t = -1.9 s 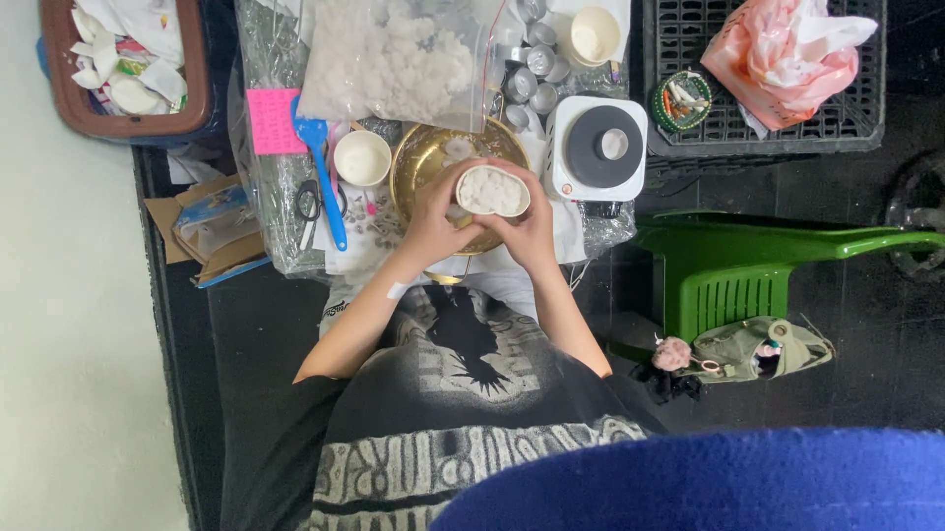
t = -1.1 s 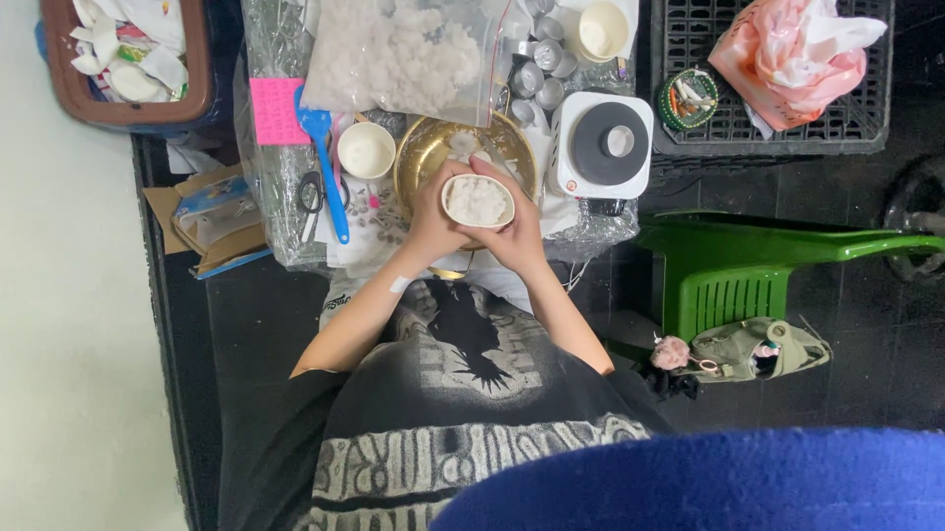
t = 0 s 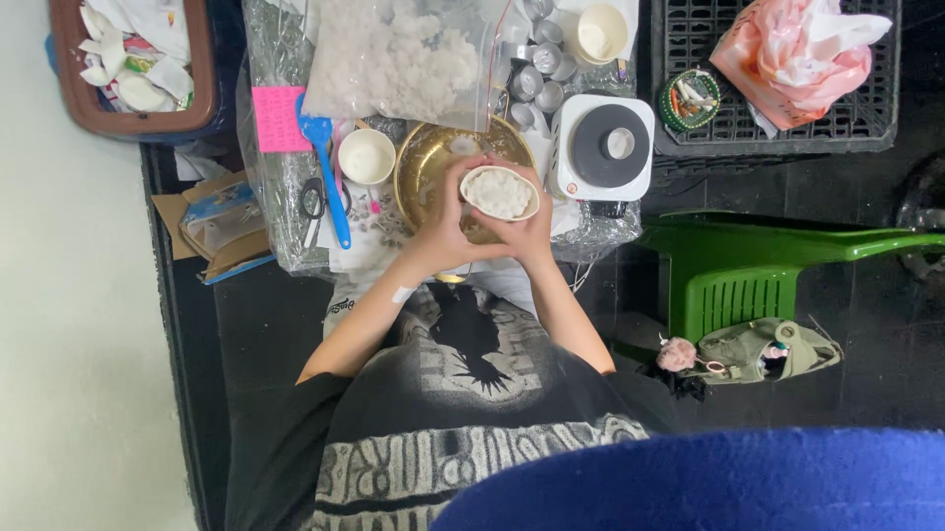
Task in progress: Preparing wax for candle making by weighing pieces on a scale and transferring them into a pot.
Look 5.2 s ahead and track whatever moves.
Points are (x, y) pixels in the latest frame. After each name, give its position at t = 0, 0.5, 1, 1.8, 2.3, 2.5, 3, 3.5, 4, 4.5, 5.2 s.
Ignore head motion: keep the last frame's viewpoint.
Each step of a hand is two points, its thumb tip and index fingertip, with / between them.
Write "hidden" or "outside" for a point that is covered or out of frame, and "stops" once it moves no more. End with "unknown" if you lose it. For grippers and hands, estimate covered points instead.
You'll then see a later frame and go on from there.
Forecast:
squeezable white paper cup: (499, 193) (476, 183) (488, 204) (530, 51) (512, 63) (513, 63) (487, 172) (486, 200) (496, 195) (502, 191) (493, 193)
left hand: (512, 257)/(477, 159) (489, 260)/(460, 142) (486, 248)/(485, 184) (481, 228)/(447, 149) (474, 224)/(449, 158) (477, 223)/(454, 159) (506, 204)/(464, 139) (494, 223)/(487, 173) (480, 229)/(475, 152) (489, 223)/(481, 156) (488, 222)/(484, 165)
right hand: (469, 215)/(493, 165) (486, 242)/(511, 141) (471, 234)/(479, 169) (517, 83)/(550, 18) (496, 101)/(515, 32) (495, 103)/(518, 38) (469, 216)/(519, 148) (479, 239)/(497, 176) (484, 237)/(516, 160) (488, 226)/(517, 169) (480, 229)/(496, 175)

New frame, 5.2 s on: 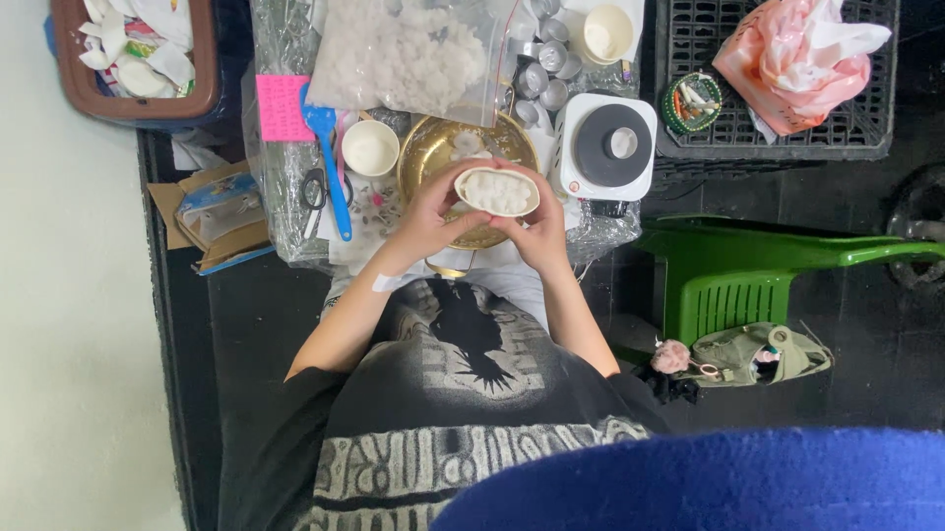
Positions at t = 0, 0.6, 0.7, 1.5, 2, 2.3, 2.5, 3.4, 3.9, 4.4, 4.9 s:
squeezable white paper cup: (496, 192) (490, 201) (488, 202) (500, 61) (498, 56) (540, 95) (496, 156) (492, 183) (503, 186) (487, 207) (463, 187)
left hand: (490, 221)/(488, 163) (484, 234)/(483, 167) (484, 233)/(486, 172) (476, 217)/(477, 180) (469, 216)/(461, 171) (472, 207)/(459, 156) (492, 205)/(460, 143) (484, 221)/(458, 156) (482, 218)/(472, 159) (483, 234)/(479, 179) (472, 228)/(454, 164)
right hand: (482, 227)/(499, 174) (485, 234)/(499, 174) (487, 229)/(498, 180) (500, 95)/(510, 26) (499, 91)/(507, 24) (513, 132)/(554, 68) (489, 192)/(537, 137) (487, 220)/(521, 164) (480, 221)/(515, 172) (484, 238)/(490, 179) (489, 229)/(499, 169)

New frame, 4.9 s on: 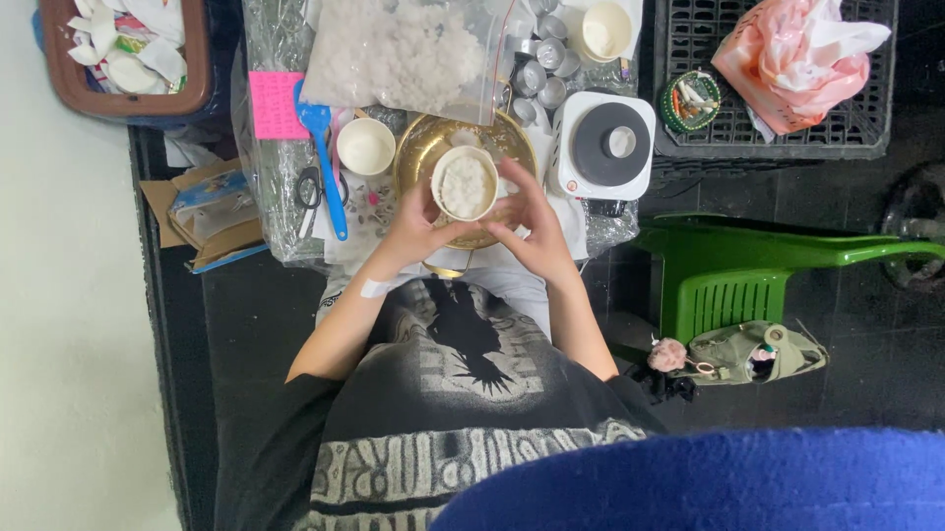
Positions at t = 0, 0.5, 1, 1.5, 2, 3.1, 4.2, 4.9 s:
squeezable white paper cup: (464, 183) (508, 182) (496, 211) (497, 189) (480, 182) (508, 200) (558, 107) (498, 44)
left hand: (473, 224)/(455, 160) (485, 220)/(466, 152) (484, 236)/(491, 179) (486, 234)/(475, 151) (480, 220)/(456, 138) (486, 229)/(487, 168) (448, 199)/(435, 151) (446, 205)/(443, 177)
right hand: (490, 225)/(500, 164) (486, 213)/(532, 160) (480, 237)/(501, 192) (486, 227)/(515, 154) (491, 225)/(510, 158) (486, 238)/(510, 168) (530, 139)/(576, 79) (500, 86)/(507, 7)

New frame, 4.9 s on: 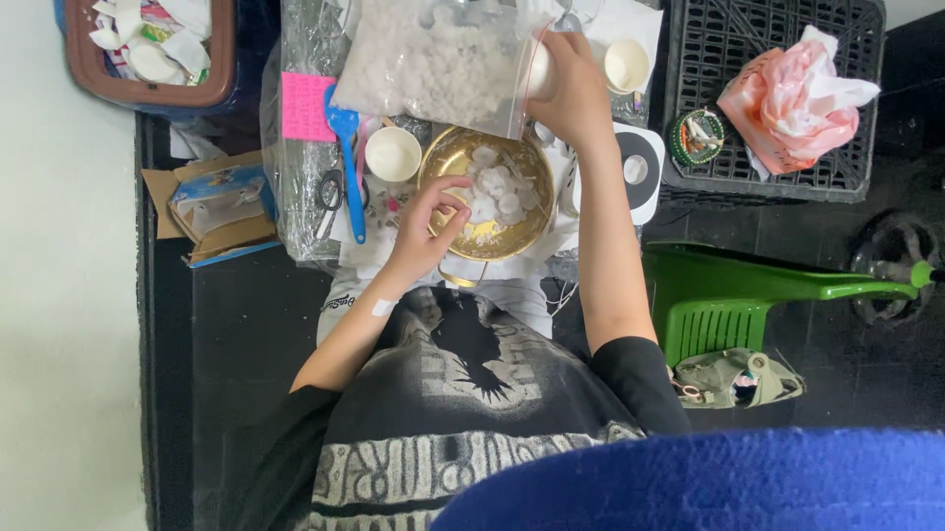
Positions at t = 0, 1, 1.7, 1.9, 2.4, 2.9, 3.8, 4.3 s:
squeezable white paper cup: (527, 66) (567, 96) (506, 213) (509, 197) (526, 222) (520, 223) (562, 87) (537, 72)
left hand: (466, 213)/(466, 187) (475, 217)/(477, 190) (503, 229)/(496, 184) (510, 231)/(491, 166) (496, 234)/(507, 191) (495, 242)/(508, 183) (491, 230)/(493, 183) (487, 227)/(486, 184)
right hand: (525, 106)/(539, 33) (542, 129)/(591, 79) (502, 234)/(520, 187) (499, 234)/(527, 179) (499, 249)/(524, 194) (495, 253)/(531, 181) (547, 112)/(595, 60) (532, 103)/(551, 32)

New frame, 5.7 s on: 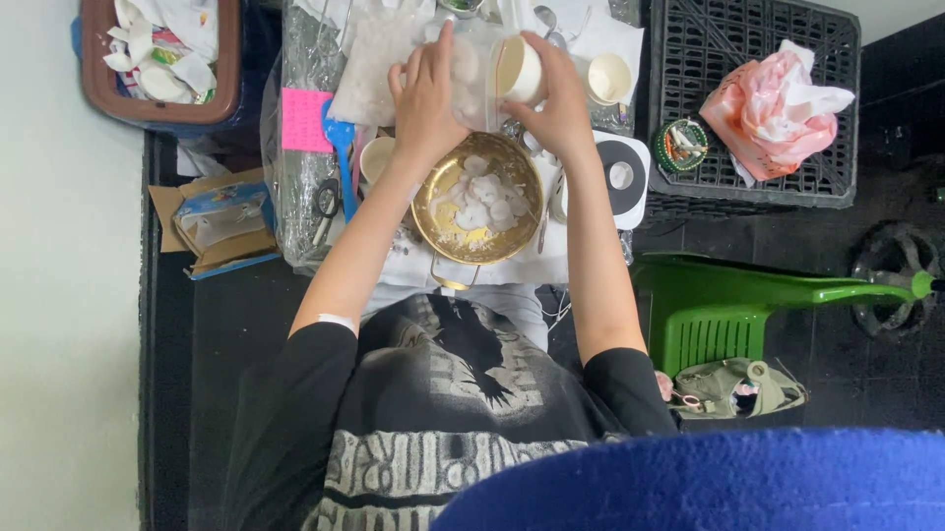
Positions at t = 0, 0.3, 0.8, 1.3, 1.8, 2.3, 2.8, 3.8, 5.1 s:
squeezable white paper cup: (518, 69) (515, 88) (525, 82) (527, 77) (517, 88) (503, 82) (510, 82) (571, 162) (619, 70)
left hand: (491, 113)/(441, 24) (484, 104)/(480, 46) (470, 92)/(476, 76) (468, 96)/(488, 71) (501, 124)/(489, 51) (473, 140)/(419, 36) (472, 142)/(419, 46) (473, 184)/(437, 116) (403, 187)/(360, 133)
right hand: (501, 113)/(521, 41) (507, 124)/(527, 57) (511, 119)/(530, 52) (512, 115)/(536, 44) (511, 122)/(527, 55) (498, 112)/(513, 48) (506, 121)/(518, 49) (564, 194)/(575, 125) (598, 98)/(649, 51)

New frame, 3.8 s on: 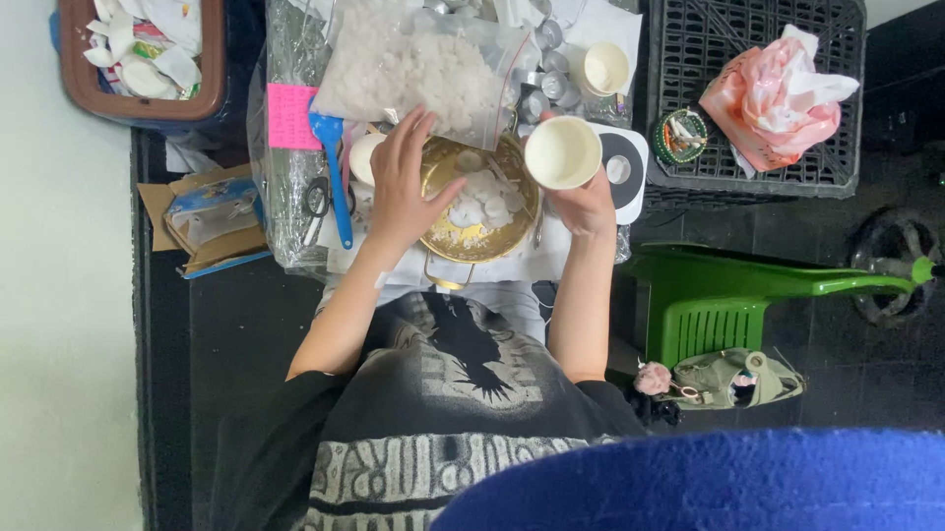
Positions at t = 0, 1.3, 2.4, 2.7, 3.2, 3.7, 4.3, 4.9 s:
squeezable white paper cup: (563, 153) (611, 57) (612, 62) (612, 62) (612, 62) hidden hidden hidden
white paper cup: (365, 158) (380, 158) (514, 89) (536, 97) (522, 195) (630, 52) stops
left hand: (464, 180)/(424, 111) (394, 184)/(347, 131) (468, 217)/(432, 152) (465, 219)/(441, 163) (501, 231)/(488, 176) (478, 228)/(473, 191) stops
right hand: (557, 186)/(566, 115) (591, 87)/(641, 36) (499, 128)/(519, 78) (524, 125)/(552, 76) (533, 229)/(550, 159) (608, 83)/(656, 30) (594, 79)/(643, 26) (621, 64)/(692, 11)

